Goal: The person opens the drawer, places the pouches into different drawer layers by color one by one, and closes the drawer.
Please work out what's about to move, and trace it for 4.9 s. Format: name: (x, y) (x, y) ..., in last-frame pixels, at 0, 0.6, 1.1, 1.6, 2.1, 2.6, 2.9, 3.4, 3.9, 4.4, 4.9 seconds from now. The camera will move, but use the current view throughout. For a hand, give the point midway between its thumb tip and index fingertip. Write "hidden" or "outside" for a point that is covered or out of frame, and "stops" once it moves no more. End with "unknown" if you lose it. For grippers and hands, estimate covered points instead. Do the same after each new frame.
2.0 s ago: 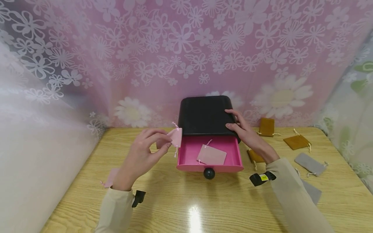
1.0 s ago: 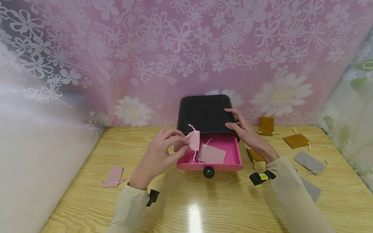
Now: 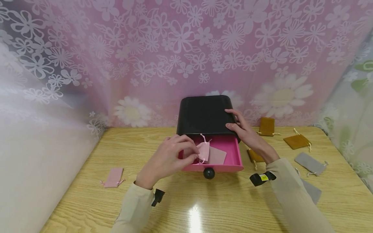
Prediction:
left hand: (201, 155) (202, 156) (202, 153) (189, 145) (179, 146) (171, 148) (166, 149) (158, 150) (150, 155) (139, 159) (131, 161)

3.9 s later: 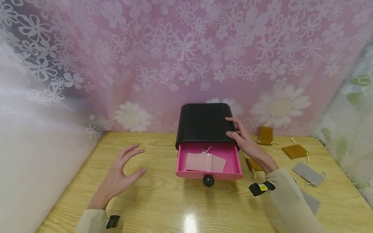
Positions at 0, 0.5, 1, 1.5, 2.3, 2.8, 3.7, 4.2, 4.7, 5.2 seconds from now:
pink drawstring pouch: (113, 181) (113, 181) (113, 181) (113, 181) (113, 180) (114, 179) (117, 180) (119, 175) (122, 168) (125, 162)
left hand: (149, 160) (138, 164) (129, 166) (121, 175) (122, 181) (122, 181) (123, 178) (125, 171) (129, 165) (131, 159)

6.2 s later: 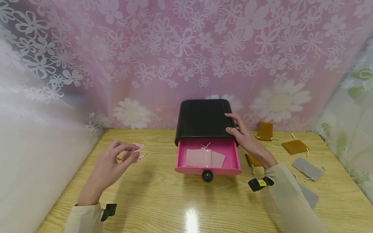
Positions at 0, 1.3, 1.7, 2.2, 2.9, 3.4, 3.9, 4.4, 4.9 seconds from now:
pink drawstring pouch: (135, 152) (158, 150) (166, 149) (178, 150) (196, 149) (203, 150) (204, 154) (201, 153) (201, 153)
left hand: (142, 152) (166, 155) (173, 155) (184, 157) (201, 156) (208, 156) (203, 158) (205, 173) (210, 182)

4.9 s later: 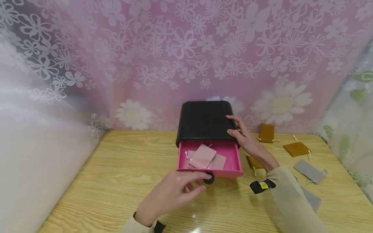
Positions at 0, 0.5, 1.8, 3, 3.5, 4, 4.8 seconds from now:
pink drawer with black knob: (210, 162) (210, 162) (209, 157) (209, 150) (208, 147) stops
left hand: (211, 184) (212, 182) (213, 169) (212, 154) (212, 152) (212, 152) (184, 130)
right hand: (232, 122) (232, 122) (232, 122) (231, 122) (231, 122) (232, 123) (242, 137)

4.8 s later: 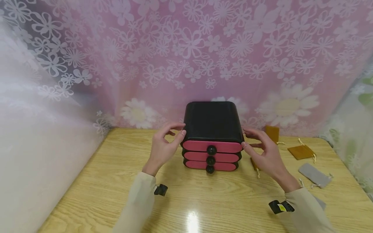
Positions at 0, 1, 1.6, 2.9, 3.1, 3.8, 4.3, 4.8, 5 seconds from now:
pink drawer with black knob: (212, 157) (212, 157) (212, 157) (211, 158) (211, 159) (211, 160) (211, 162) stops
left hand: (189, 129) (196, 118) (196, 118) (198, 120) stops
right hand: (246, 137) (234, 166) (220, 166) (214, 164) (214, 165) (214, 170) (215, 175) (215, 179) (215, 182)

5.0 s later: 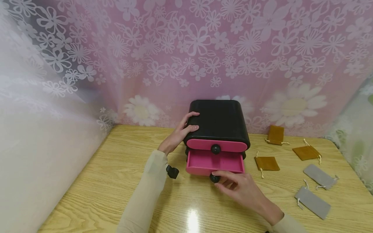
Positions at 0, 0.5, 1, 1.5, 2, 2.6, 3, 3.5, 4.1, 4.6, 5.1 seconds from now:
right hand: (219, 181) (219, 187) (218, 191) (219, 192) (228, 195) (252, 192) (267, 180) (270, 162) (268, 161) (268, 163) (271, 165)

